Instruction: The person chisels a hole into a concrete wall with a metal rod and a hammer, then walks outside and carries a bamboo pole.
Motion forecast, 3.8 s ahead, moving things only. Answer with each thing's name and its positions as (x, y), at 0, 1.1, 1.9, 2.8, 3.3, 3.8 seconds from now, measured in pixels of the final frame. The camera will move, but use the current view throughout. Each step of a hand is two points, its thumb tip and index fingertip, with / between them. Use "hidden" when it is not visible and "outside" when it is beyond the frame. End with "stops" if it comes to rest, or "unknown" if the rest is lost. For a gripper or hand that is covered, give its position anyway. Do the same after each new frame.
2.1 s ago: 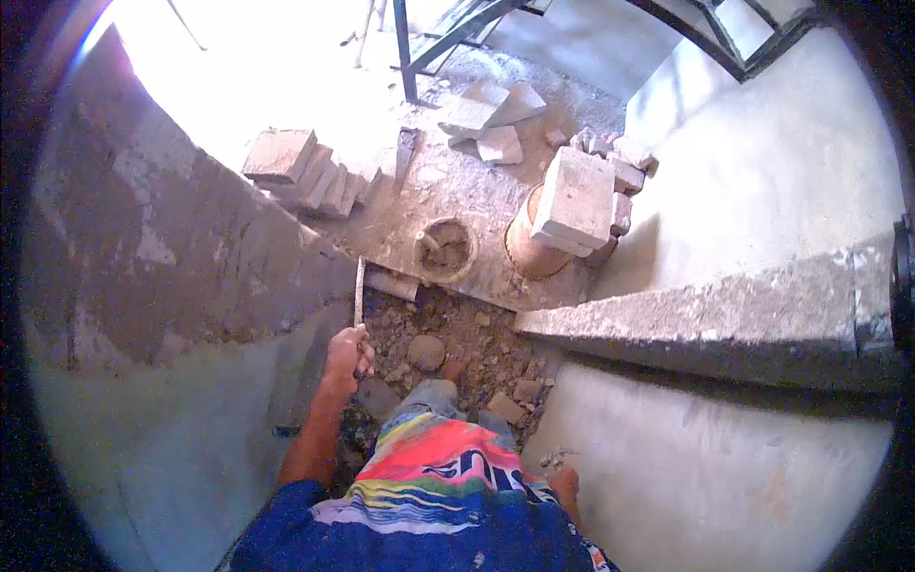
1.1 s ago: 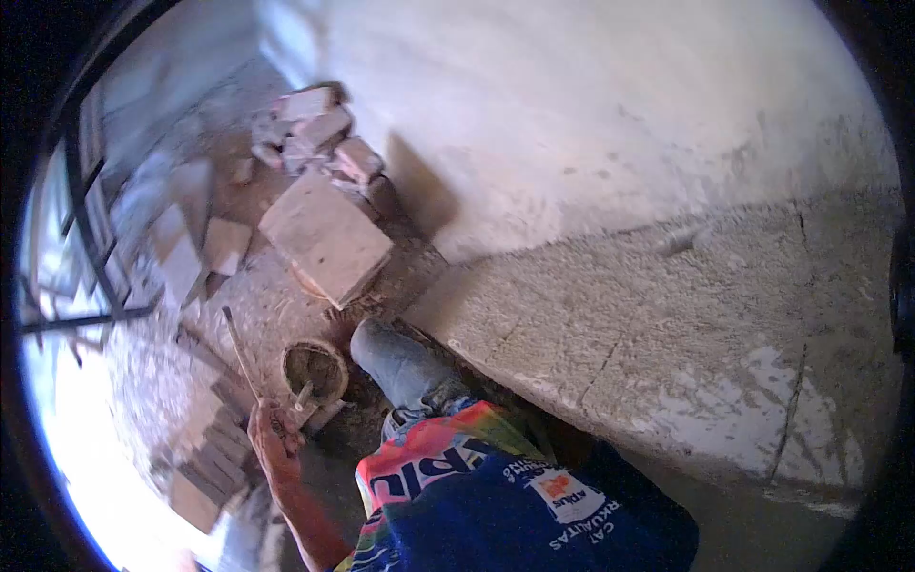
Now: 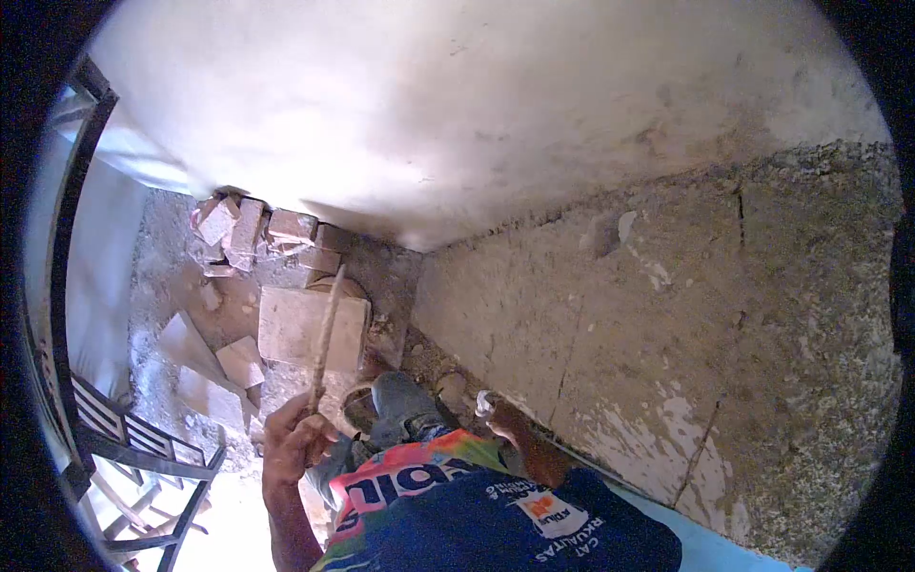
metal chisel rod: (325, 343) (313, 272) (412, 196) (502, 169) (490, 156) (493, 150)
claw hammer: (486, 406) (456, 427) (517, 408) (829, 297) outside (389, 16)
left hand: (313, 415)/(317, 393) (305, 299)/(316, 274) (403, 190)/(410, 197) (505, 172)/(506, 169) (499, 163)/(503, 161) (500, 160)/(504, 152)
right hand: (482, 417)/(490, 408) (444, 443)/(459, 430) (473, 435)/(495, 423) (761, 385)/(801, 371) (548, 69)/(550, 36) (410, 51)/(390, 38)

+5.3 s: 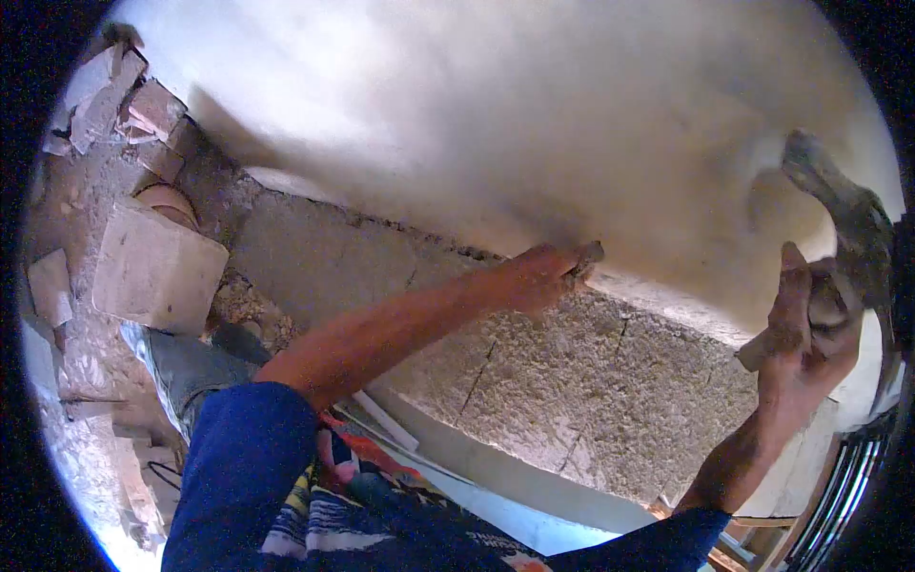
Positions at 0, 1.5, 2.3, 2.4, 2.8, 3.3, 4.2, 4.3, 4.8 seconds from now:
metal chisel rod: (583, 266) (517, 249) (524, 263) (528, 261) (519, 282) (514, 298) (162, 318) (123, 307) (113, 270)
claw hammer: (846, 236) (688, 223) (623, 199) (712, 118) (708, 164) (663, 243) (411, 268) (306, 254) (175, 285)
left hand: (582, 283)/(588, 268) (518, 250)/(521, 246) (531, 261)/(529, 265) (536, 270)/(525, 272) (527, 283)/(520, 292) (512, 302)/(513, 300) (146, 277)/(154, 268) (114, 277)/(121, 270) (114, 257)/(118, 260)
right hand: (763, 282)/(762, 284) (674, 258)/(683, 231) (617, 234)/(620, 220) (640, 220)/(650, 207) (661, 257)/(670, 235) (641, 300)/(659, 265) (386, 322)/(400, 299) (304, 292)/(313, 280) (175, 313)/(182, 303)

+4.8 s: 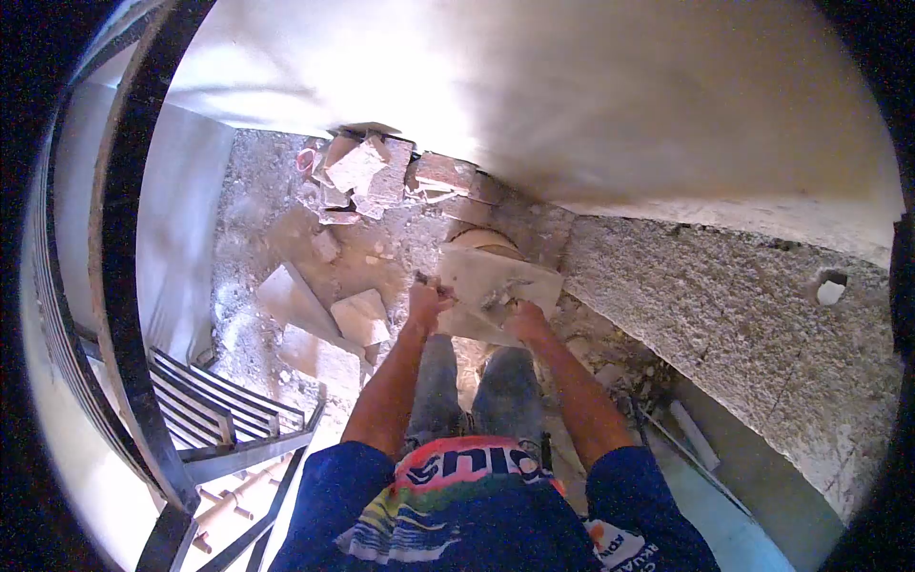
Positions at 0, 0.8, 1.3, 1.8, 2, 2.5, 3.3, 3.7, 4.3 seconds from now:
metal chisel rod: (440, 290) (464, 296) (472, 290) (462, 301) (452, 302) (768, 332) (482, 303) (476, 287) (475, 320)
claw hammer: (503, 297) (516, 287) (508, 290) (512, 292) (586, 327) (787, 453) (610, 379) (516, 289) (511, 295)
left hand: (441, 280)/(445, 283) (448, 283)/(443, 292) (450, 281)/(446, 284) (434, 290)/(433, 286) (421, 289)/(421, 277) (708, 256)/(715, 259) (443, 275)/(450, 277) (483, 287)/(477, 286) (417, 443)/(417, 440)
right hand: (505, 318)/(511, 311) (525, 304)/(529, 293) (528, 318)/(530, 298) (523, 319)/(532, 301) (591, 344)/(590, 334) (750, 460)/(757, 457) (605, 397)/(615, 385) (523, 321)/(526, 303) (517, 329)/(515, 292)

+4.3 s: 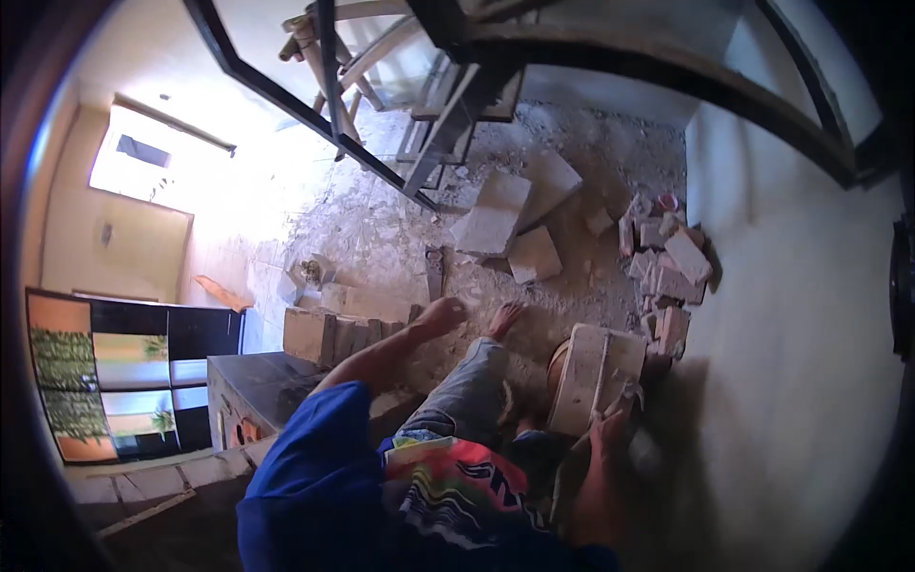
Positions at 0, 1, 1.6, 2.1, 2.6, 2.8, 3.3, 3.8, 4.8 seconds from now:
left hand: (465, 318)/(465, 318) (312, 329)/(321, 332) (287, 328)/(295, 332) (209, 242)/(216, 242) (140, 197)/(151, 186) (125, 182)/(136, 170) (124, 183)/(128, 173) (147, 173)/(148, 172) (148, 185)/(149, 186)
right hand: (597, 409)/(626, 403) (500, 214)/(511, 214) (489, 223)/(501, 221) (313, 182)/(322, 180) (307, 162)/(314, 157) (289, 147)/(296, 143) (225, 152)/(229, 149) (223, 158)/(227, 155) (193, 164)/(195, 162)

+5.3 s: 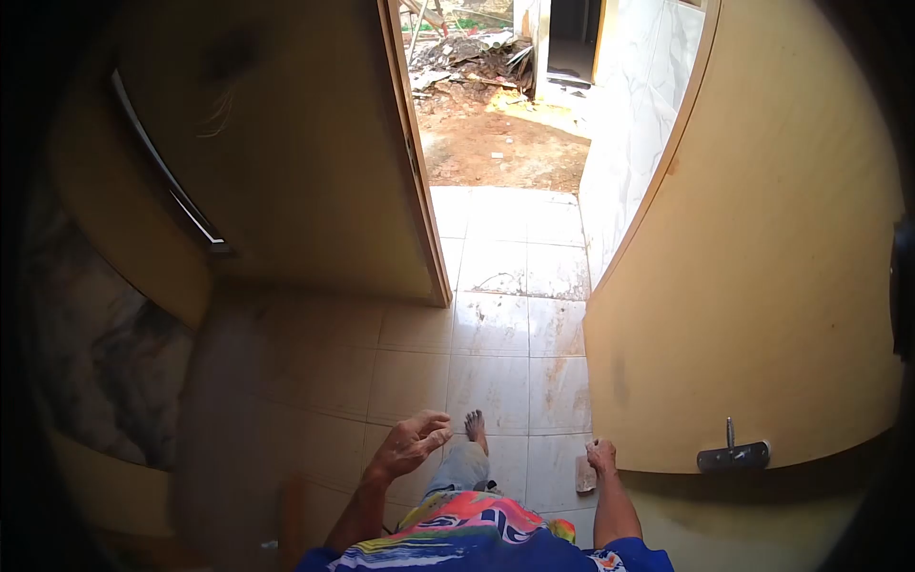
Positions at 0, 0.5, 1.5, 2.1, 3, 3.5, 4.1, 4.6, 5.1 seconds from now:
left hand: (449, 433)/(448, 420) (506, 188)/(503, 190) (500, 97)/(498, 100) (519, 74)/(518, 76) (561, 63)/(561, 64) (594, 66)/(595, 68) (626, 71)/(626, 72) (676, 81)/(676, 83) (703, 102)/(703, 103)
right hand: (587, 446)/(591, 447) (590, 358)/(593, 365) (577, 186)/(578, 188) (564, 147)/(566, 152) (583, 123)/(585, 127) (593, 132)/(593, 134) (649, 116)/(650, 120) (661, 126)/(661, 130) (722, 131)/(722, 134)

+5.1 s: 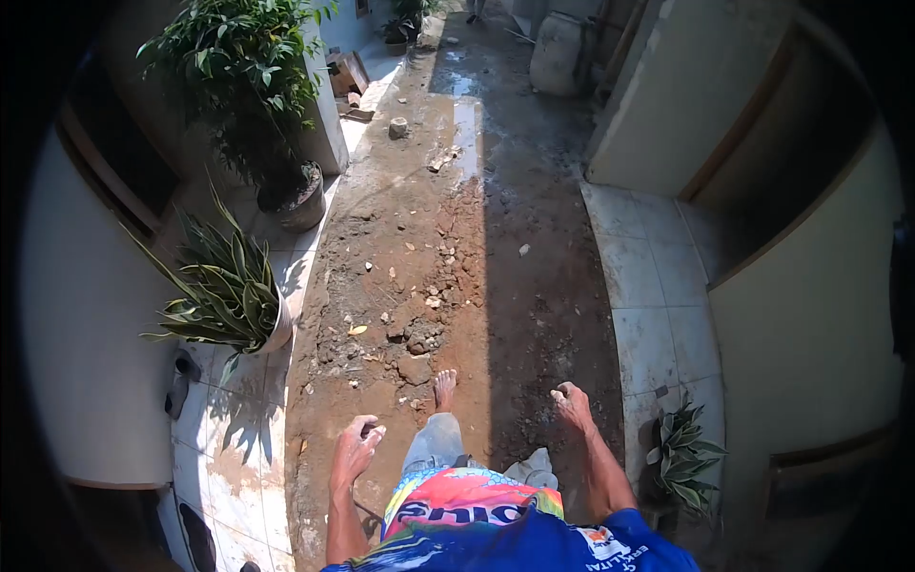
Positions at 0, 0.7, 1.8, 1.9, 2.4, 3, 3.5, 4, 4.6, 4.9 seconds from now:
left hand: (380, 431)/(372, 422) (506, 151)/(501, 153) (508, 52)/(504, 55) (506, 50)/(503, 53) (499, 33)/(496, 35) (508, 12)/(506, 14) (510, 9)/(509, 10) (525, 0)/(525, 1) (528, 1)/(527, 2) (533, 2)/(533, 2)
right hand: (555, 396)/(560, 394) (586, 323)/(590, 331) (569, 149)/(573, 152) (570, 135)/(574, 137) (546, 60)/(548, 62) (544, 67)/(546, 70) (536, 51)/(538, 53) (529, 39)/(529, 42) (550, 29)/(551, 30) (553, 27)/(554, 29)

